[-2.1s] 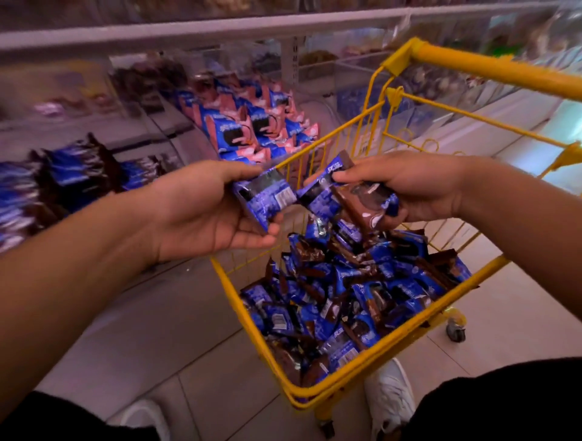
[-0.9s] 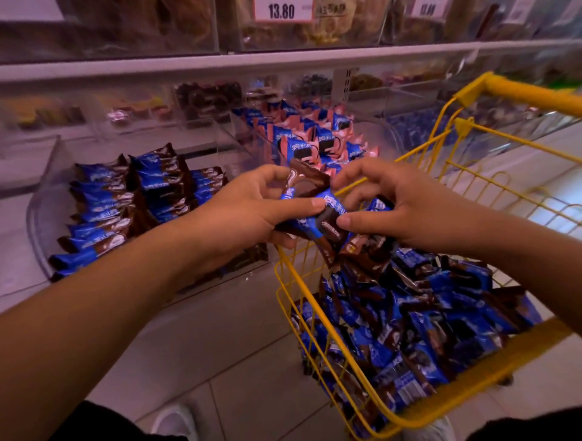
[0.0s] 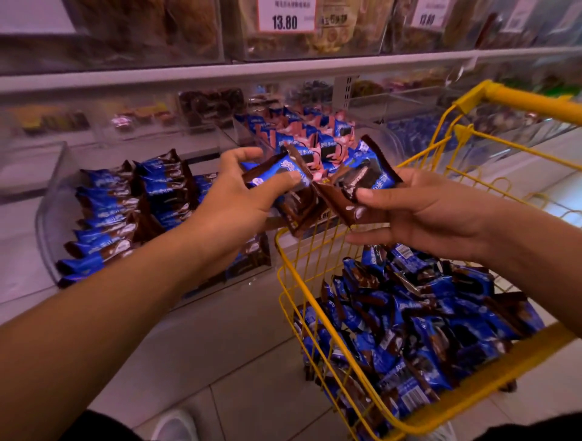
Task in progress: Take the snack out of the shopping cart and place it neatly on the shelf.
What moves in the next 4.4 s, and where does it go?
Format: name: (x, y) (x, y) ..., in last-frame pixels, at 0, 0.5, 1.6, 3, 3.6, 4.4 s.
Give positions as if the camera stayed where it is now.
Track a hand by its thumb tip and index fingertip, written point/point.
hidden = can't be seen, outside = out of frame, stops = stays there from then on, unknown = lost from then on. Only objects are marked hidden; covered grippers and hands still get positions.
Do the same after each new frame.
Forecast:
blue and brown snack packet: (267, 173) (273, 172) (286, 173) hidden hidden hidden
blue and brown snack packet: (295, 189) (299, 174) (290, 188) hidden hidden hidden
blue and brown snack packet: (360, 184) (331, 208) (290, 212) hidden hidden hidden
left hand: (297, 175)/(268, 152) (293, 175)/(292, 164) (254, 160)/(258, 118) (150, 234)/(144, 217) (393, 274)/(377, 254) (389, 308)/(379, 267)
right hand: (361, 202)/(342, 185) (337, 217)/(327, 200) (284, 228)/(278, 170) (144, 205)/(144, 178) (430, 310)/(391, 259) (414, 301)/(375, 280)

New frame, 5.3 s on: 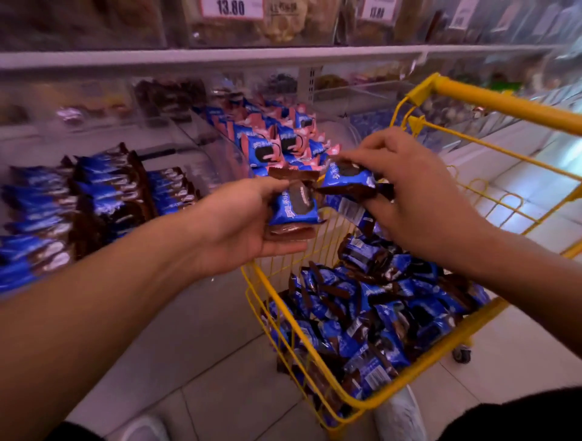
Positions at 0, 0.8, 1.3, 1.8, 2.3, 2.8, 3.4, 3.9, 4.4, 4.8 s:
blue and brown snack packet: (295, 206) (278, 192) (293, 182) (279, 181) (231, 174) (95, 180) (108, 207) hidden hidden hidden
blue and brown snack packet: (350, 206) (336, 182) (344, 176) (320, 166) (257, 183) (112, 192) (126, 218) hidden hidden hidden
left hand: (291, 185)/(317, 191) (285, 174)/(285, 177) (300, 170)/(304, 176) (289, 176)/(288, 179) (275, 218)/(267, 178) (118, 227)/(108, 171) (134, 228)/(124, 182) (193, 155)/(189, 157) (330, 356)/(316, 340) (320, 356)/(314, 333)
right hand: (350, 194)/(337, 161) (341, 179)/(336, 160) (347, 192)/(327, 163) (333, 182)/(330, 132) (271, 197)/(283, 164) (130, 212)/(125, 183) (135, 243)/(116, 180) (257, 215)/(262, 216) (367, 353)/(347, 297) (360, 311)/(364, 298)

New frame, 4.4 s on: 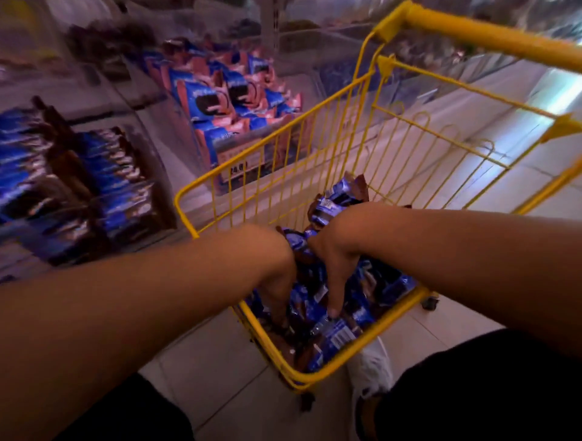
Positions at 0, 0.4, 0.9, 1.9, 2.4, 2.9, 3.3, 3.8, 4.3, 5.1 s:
bunch of blue and brown snack packets: hidden (290, 253) (275, 220) (255, 184) (198, 156) outside outside outside outside (51, 91)
blue and brown snack packet: hidden hidden hidden hidden (277, 248) outside (12, 168) (4, 213) (17, 207) (17, 207)
left hand: (290, 318)/(279, 303) (280, 319)/(278, 296) (289, 195)/(284, 221) (277, 193)/(277, 164) (224, 166)/(217, 122) outside outside outside outside (72, 163)/(55, 130)
right hand: (327, 313)/(313, 259) (323, 271)/(329, 259) (328, 239)/(337, 235) (318, 263)/(293, 249) (283, 267)/(280, 245) (6, 118)/outside (27, 183)/(9, 155) (11, 205)/(8, 198) (1, 158)/outside (74, 125)/(62, 76)

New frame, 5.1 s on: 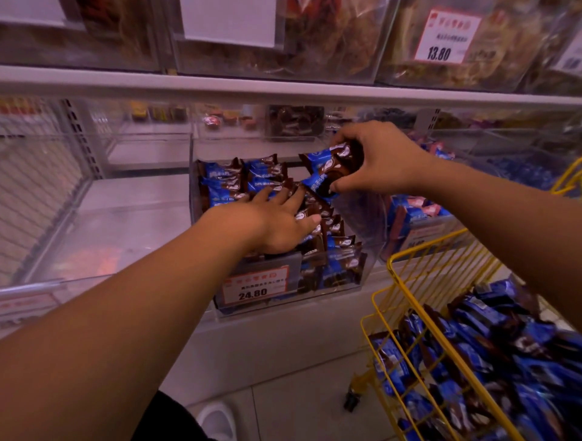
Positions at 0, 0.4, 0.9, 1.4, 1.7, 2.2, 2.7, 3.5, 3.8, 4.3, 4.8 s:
bunch of blue and brown snack packets: (331, 166) (291, 153) (295, 169) (299, 173) stops
blue and brown snack packet: hidden hidden hidden hidden hidden hidden (470, 327) (484, 266) (466, 242) (463, 242) (450, 232)
blue and brown snack packet: hidden hidden hidden hidden hidden hidden (505, 384) (526, 301) (513, 298) (507, 286) (516, 233)
left hand: (319, 215)/(301, 185) (313, 222)/(295, 187) (310, 222)/(290, 193) (428, 188)/(393, 198) (502, 370)/(490, 345) (438, 376)/(432, 342) (467, 296)/(444, 305) (531, 245)/(519, 258) (496, 240)/(481, 237) (516, 219)/(472, 218) (471, 202)/(458, 208)
right hand: (331, 189)/(333, 154) (291, 167)/(297, 140) (308, 171)/(308, 162) (456, 203)/(484, 212) (552, 434)/(484, 355) (546, 410)/(466, 346) (500, 394)/(451, 330) (527, 278)/(496, 274) (517, 271)/(491, 280) (508, 259)/(487, 262) (533, 237)/(504, 234)

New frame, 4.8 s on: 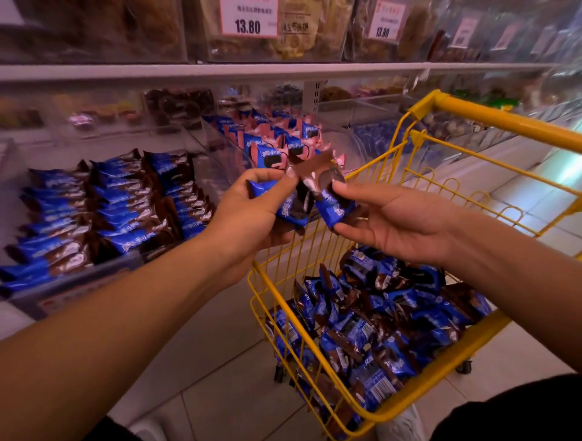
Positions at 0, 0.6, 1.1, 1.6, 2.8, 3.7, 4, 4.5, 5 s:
blue and brown snack packet: (284, 199) (267, 188) (222, 177) (162, 146) hidden hidden hidden hidden hidden
blue and brown snack packet: (327, 189) (290, 202) (233, 207) (164, 166) hidden hidden hidden hidden hidden
blue and brown snack packet: hidden hidden hidden hidden hidden hidden hidden (293, 201) (265, 195)
blue and brown snack packet: hidden hidden hidden hidden hidden hidden hidden (345, 216) (303, 182)
blue and brown snack packet: hidden hidden hidden hidden hidden hidden (365, 260) (351, 181) (328, 150)
left hand: (291, 168)/(288, 175) (238, 141)/(280, 170) (142, 113)/(225, 174) (94, 121)/(116, 149) (237, 169)/(228, 173) (341, 302)/(336, 284) (344, 265)/(330, 264) (288, 169)/(298, 206) (260, 172)/(305, 203)
right hand: (335, 190)/(324, 192) (298, 205)/(289, 173) (233, 223)/(248, 181) (165, 190)/(169, 160) (267, 188)/(276, 181) (390, 294)/(356, 249) (376, 272)/(366, 257) (364, 190)/(336, 203) (318, 179)/(308, 156)

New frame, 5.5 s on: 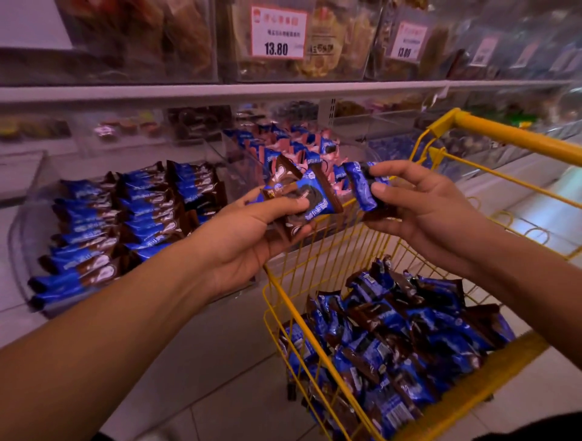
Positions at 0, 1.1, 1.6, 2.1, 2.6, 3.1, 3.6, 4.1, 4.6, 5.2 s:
blue and brown snack packet: (280, 185) (298, 230) (281, 175) (281, 215) (258, 198) (172, 164) hidden hidden hidden hidden
blue and brown snack packet: (311, 197) (317, 237) (305, 176) (299, 204) (278, 211) (188, 169) hidden hidden hidden hidden
blue and brown snack packet: (366, 186) (360, 213) (334, 225) (326, 190) (298, 217) (203, 176) (205, 203) (213, 213) stops
left hand: (307, 206)/(302, 191) (330, 198)/(327, 206) (318, 186)/(304, 171) (295, 167)/(313, 184) (302, 260)/(268, 193) (202, 199)/(169, 153) (185, 223)/(172, 198) (179, 223)/(172, 211) (370, 331)/(352, 310) (318, 306)/(319, 299)
right hand: (375, 189)/(370, 172) (343, 238)/(331, 188) (329, 198)/(306, 205) (333, 190)/(327, 200) (311, 235)/(305, 208) (211, 200)/(179, 153) (208, 225)/(190, 188) (212, 231)/(187, 162) (413, 324)/(374, 274) (371, 298)/(362, 289)

